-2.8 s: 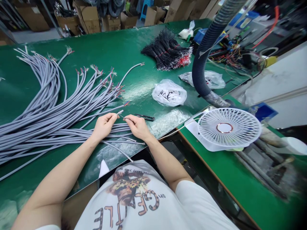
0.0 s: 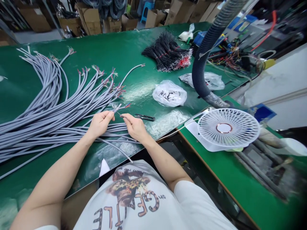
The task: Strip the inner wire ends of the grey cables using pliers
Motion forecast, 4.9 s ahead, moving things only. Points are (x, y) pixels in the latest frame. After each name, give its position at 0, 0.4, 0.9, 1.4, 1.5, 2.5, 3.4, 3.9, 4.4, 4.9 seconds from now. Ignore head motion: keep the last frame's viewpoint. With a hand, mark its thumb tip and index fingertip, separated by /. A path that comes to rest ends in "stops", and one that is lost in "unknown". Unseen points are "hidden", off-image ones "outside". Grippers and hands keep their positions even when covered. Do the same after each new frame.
grey multi-core cable: (116, 111) (115, 111) (117, 113) (120, 113) (120, 113) (122, 119) (124, 126) (125, 127) (124, 127) (123, 125)
left hand: (113, 113)/(113, 122) (113, 113)/(113, 122) (116, 115)/(114, 124) (117, 115)/(116, 123) (117, 116)/(118, 122) (120, 121)/(122, 119) (122, 127)/(126, 128) (122, 129)/(127, 130) (122, 127)/(125, 127) (121, 124)/(121, 126)
right hand: (124, 119)/(119, 117) (124, 118)/(118, 115) (122, 117)/(117, 115) (119, 142)/(111, 144) (123, 144)/(114, 144) (133, 121)/(132, 122) (134, 125)/(132, 127) (133, 127)/(128, 130) (133, 125)/(128, 127) (129, 124)/(131, 124)

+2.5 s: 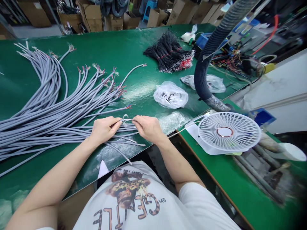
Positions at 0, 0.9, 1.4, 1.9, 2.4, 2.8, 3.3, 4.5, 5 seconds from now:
grey multi-core cable: (122, 120) (125, 127) (125, 128) (124, 128) (123, 126) (125, 125) (126, 121) (118, 120) (114, 116)
left hand: (121, 122)/(122, 120) (122, 128)/(127, 129) (122, 130)/(127, 131) (122, 128)/(125, 129) (121, 125)/(121, 127) (121, 125)/(125, 126) (118, 123)/(127, 121) (116, 120)/(117, 105) (114, 114)/(111, 99)
right hand: (134, 122)/(133, 123) (134, 126)/(132, 129) (133, 128)/(128, 131) (134, 126)/(129, 128) (130, 125)/(131, 125) (131, 125)/(131, 125) (131, 123)/(132, 123) (121, 123)/(121, 119) (120, 119)/(120, 119)

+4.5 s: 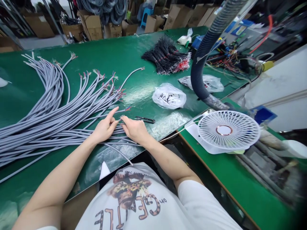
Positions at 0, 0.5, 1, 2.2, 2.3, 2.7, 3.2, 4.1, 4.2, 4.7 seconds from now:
grey multi-core cable: (118, 121) (115, 118) (116, 123) (113, 117) (113, 115) (116, 116) (119, 118) stops
black snip pliers: (146, 120) (146, 120) (146, 120) (146, 120) (146, 120) (145, 119) (143, 117) (128, 125) stops
left hand: (117, 122)/(117, 107) (115, 116)/(111, 102) (117, 124)/(115, 104) (112, 118)/(114, 106) (112, 118)/(115, 107) (115, 119)/(117, 117) (119, 119)/(119, 123) (119, 119)/(117, 126) stops
right hand: (122, 124)/(121, 120) (120, 121)/(120, 121) (115, 125)/(108, 111) (116, 119)/(115, 121) (118, 117)/(117, 118) (136, 109)/(135, 109) (143, 120)/(142, 118) (127, 126)/(126, 126) stops

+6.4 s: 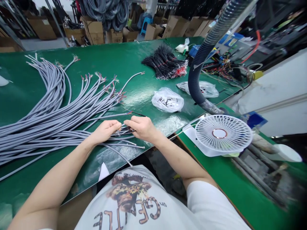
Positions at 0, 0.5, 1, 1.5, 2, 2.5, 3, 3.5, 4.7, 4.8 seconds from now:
grey multi-core cable: (121, 127) (122, 131) (120, 128) (120, 127) (123, 128) (121, 129) (122, 131) (120, 123) (117, 118) (118, 119)
black snip pliers: (130, 128) (129, 131) (128, 122) (129, 128) (134, 124) (127, 124) (126, 114) (131, 122) (129, 112) (129, 113)
left hand: (122, 123)/(117, 132) (125, 131)/(119, 137) (120, 123)/(118, 129) (122, 122)/(118, 130) (123, 125)/(117, 135) (123, 127)/(118, 136) (123, 134)/(125, 138) (120, 123)/(123, 120) (115, 119)/(115, 118) (117, 122)/(117, 119)
right hand: (130, 125)/(125, 125) (130, 132)/(131, 133) (120, 131)/(123, 131) (131, 128)/(122, 125) (130, 126)/(124, 126) (123, 128)/(125, 131) (120, 125)/(125, 124) (121, 123)/(126, 128) (119, 114)/(122, 120) (120, 114)/(122, 120)

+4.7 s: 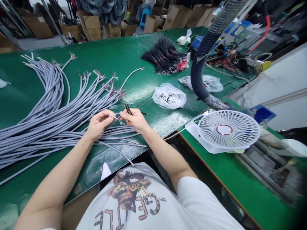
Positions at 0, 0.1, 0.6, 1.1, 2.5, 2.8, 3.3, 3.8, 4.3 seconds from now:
grey multi-core cable: (117, 118) (117, 118) (118, 119) (118, 120) (119, 120) (116, 123) (124, 130) (121, 124) (118, 120)
black snip pliers: (129, 111) (129, 111) (131, 113) (123, 121) (130, 121) (120, 122) (181, 91) (133, 120) (132, 115)
left hand: (114, 119)/(114, 118) (117, 121)/(116, 118) (118, 120)/(116, 121) (117, 119)/(115, 120) (118, 121)/(115, 120) (121, 126)/(120, 124) (126, 133)/(126, 131) (122, 126)/(121, 123) (118, 123)/(116, 122)
right hand: (118, 113)/(121, 119) (119, 113)/(122, 119) (124, 115)/(124, 115) (121, 126)/(121, 118) (122, 122)/(124, 122) (119, 122)/(116, 120) (179, 94)/(180, 88) (124, 124)/(124, 122) (120, 119)/(117, 119)

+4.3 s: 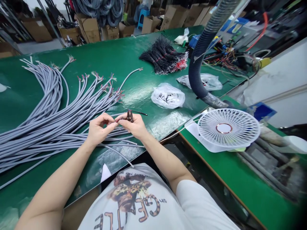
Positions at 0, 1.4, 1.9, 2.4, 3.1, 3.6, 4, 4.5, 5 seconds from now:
grey multi-core cable: (117, 121) (113, 120) (110, 119) (109, 117) (110, 121) (111, 123) (109, 119) stops
black snip pliers: (130, 116) (122, 116) (116, 111) (120, 112) (116, 121) (116, 122) (115, 121) (115, 122) (123, 121)
left hand: (117, 124)/(114, 124) (115, 123)/(112, 121) (113, 123)/(113, 111) (110, 122)/(113, 117) (112, 124)/(115, 119) (114, 126)/(118, 122) (108, 122)/(111, 115) (111, 119)/(111, 119) (108, 115)/(108, 116)
right hand: (118, 121)/(115, 121) (112, 118)/(112, 121) (109, 117)/(112, 117) (114, 112)/(113, 114) (114, 124)/(113, 120) (114, 125)/(115, 123) (114, 124)/(114, 120) (112, 126)/(115, 123) (113, 126)/(115, 118)

